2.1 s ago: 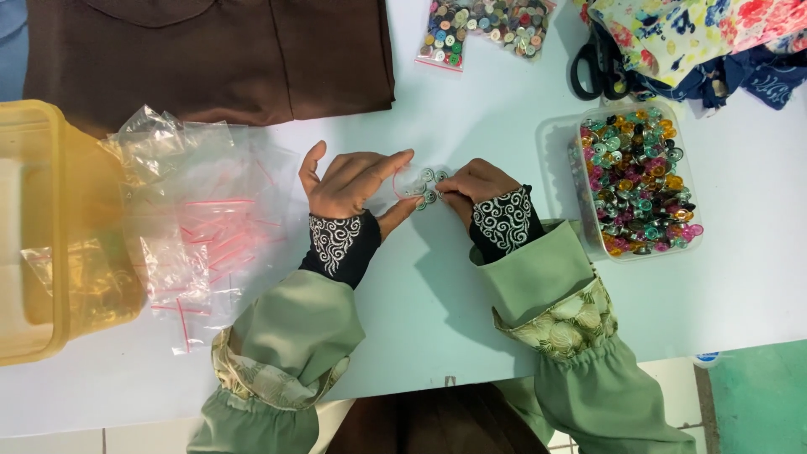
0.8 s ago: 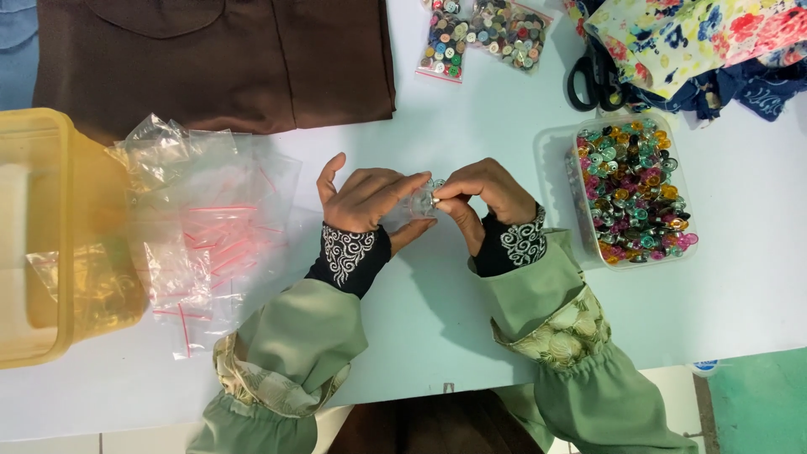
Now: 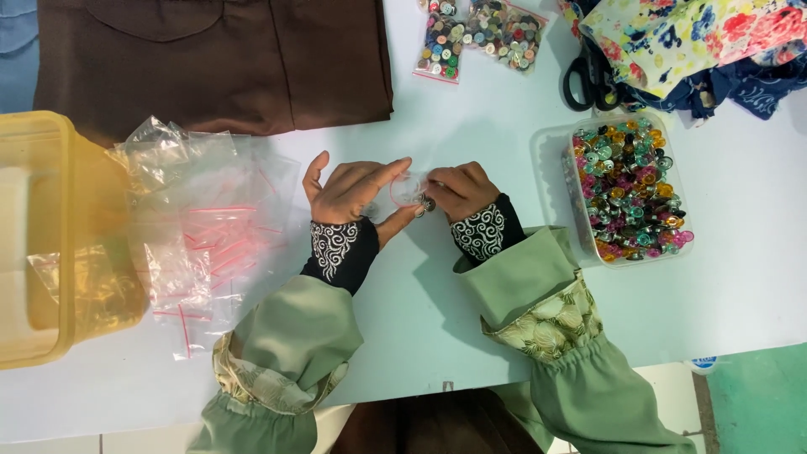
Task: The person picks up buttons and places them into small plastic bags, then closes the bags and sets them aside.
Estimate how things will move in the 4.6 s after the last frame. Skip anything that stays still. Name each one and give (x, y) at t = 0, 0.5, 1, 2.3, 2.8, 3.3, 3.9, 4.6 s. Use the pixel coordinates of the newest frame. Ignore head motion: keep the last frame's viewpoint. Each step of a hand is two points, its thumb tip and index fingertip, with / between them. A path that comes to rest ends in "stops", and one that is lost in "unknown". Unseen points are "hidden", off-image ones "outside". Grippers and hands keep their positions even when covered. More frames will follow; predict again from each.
right hand: (429, 192)/(426, 191) (434, 196)/(424, 193) (443, 190)/(429, 191) (396, 215)/(394, 208) (420, 201)/(420, 195) (434, 202)/(434, 187) (402, 210)/(394, 196) (413, 201)/(421, 208)

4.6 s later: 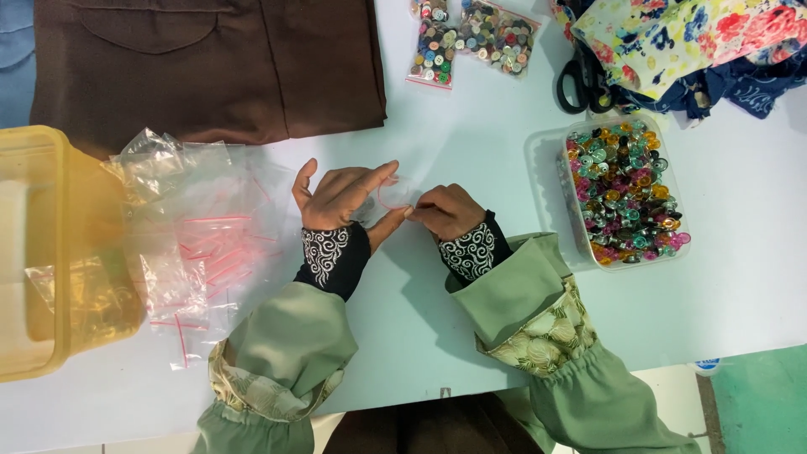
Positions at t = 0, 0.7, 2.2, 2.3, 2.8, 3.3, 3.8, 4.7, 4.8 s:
small clear zip bag with red strip: (381, 199) (394, 206) (383, 199) (384, 199) (385, 201) (399, 211) (403, 216) (414, 212) (421, 214)
translucent gray button: (414, 220) (414, 220) hidden hidden (439, 209) (424, 209) hidden hidden hidden
left hand: (413, 204)/(397, 162) (421, 209)/(413, 173) (419, 207)/(401, 165) (417, 207)/(401, 164) (416, 211)/(402, 166) (427, 221)/(417, 181) (428, 226)/(420, 184) (420, 229)/(420, 191) (416, 220)/(415, 210)
right hand: (411, 207)/(419, 214) (436, 214)/(430, 203) (439, 206)/(436, 211) (445, 213)/(438, 211) (441, 207)/(436, 207) (435, 211)/(428, 204) (427, 204)/(418, 197) (430, 209)/(437, 175) (424, 210)/(432, 177)

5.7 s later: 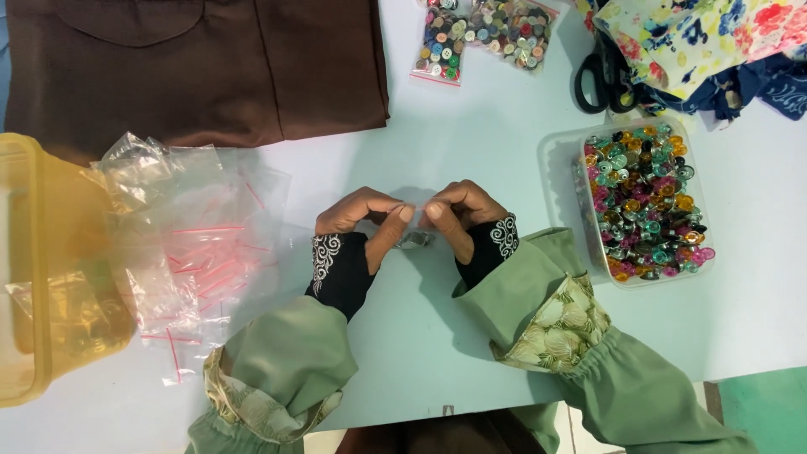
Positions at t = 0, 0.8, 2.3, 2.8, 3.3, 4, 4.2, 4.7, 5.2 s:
small clear zip bag with red strip: (416, 227) (413, 215) (415, 225) (429, 211) (423, 196) (441, 172) (406, 183) (413, 206) (414, 230)
left hand: (406, 219)/(402, 219) (410, 211)/(404, 209) (409, 210)/(411, 209) (413, 218)/(415, 198) (428, 236)/(425, 200) (411, 209)/(388, 176) (431, 228)/(415, 168) (408, 210)/(409, 201) (416, 215)/(414, 215)
right hand: (428, 203)/(428, 209) (434, 203)/(428, 204) (439, 201)/(434, 202) (440, 200)/(440, 199) (433, 204)/(437, 197) (437, 196)/(451, 182) (421, 213)/(419, 189) (419, 216)/(425, 209) (429, 211)/(428, 210)

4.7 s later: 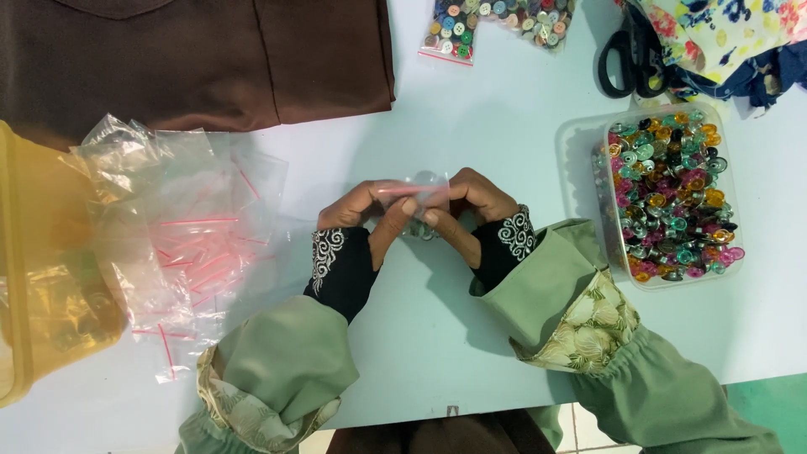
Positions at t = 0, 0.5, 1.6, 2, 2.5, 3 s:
small clear zip bag with red strip: (417, 204) (418, 231) (432, 200) (432, 187) (439, 174) (439, 180)
left hand: (412, 209)/(413, 199) (421, 215)/(419, 215) (429, 229)/(407, 165) (418, 210)/(406, 180) (415, 238)/(409, 189) (413, 244)/(416, 202)
right hand: (424, 215)/(431, 207) (434, 209)/(434, 208) (440, 196)/(438, 193) (427, 210)/(432, 192) (440, 212)/(451, 184) (463, 195)/(462, 174)

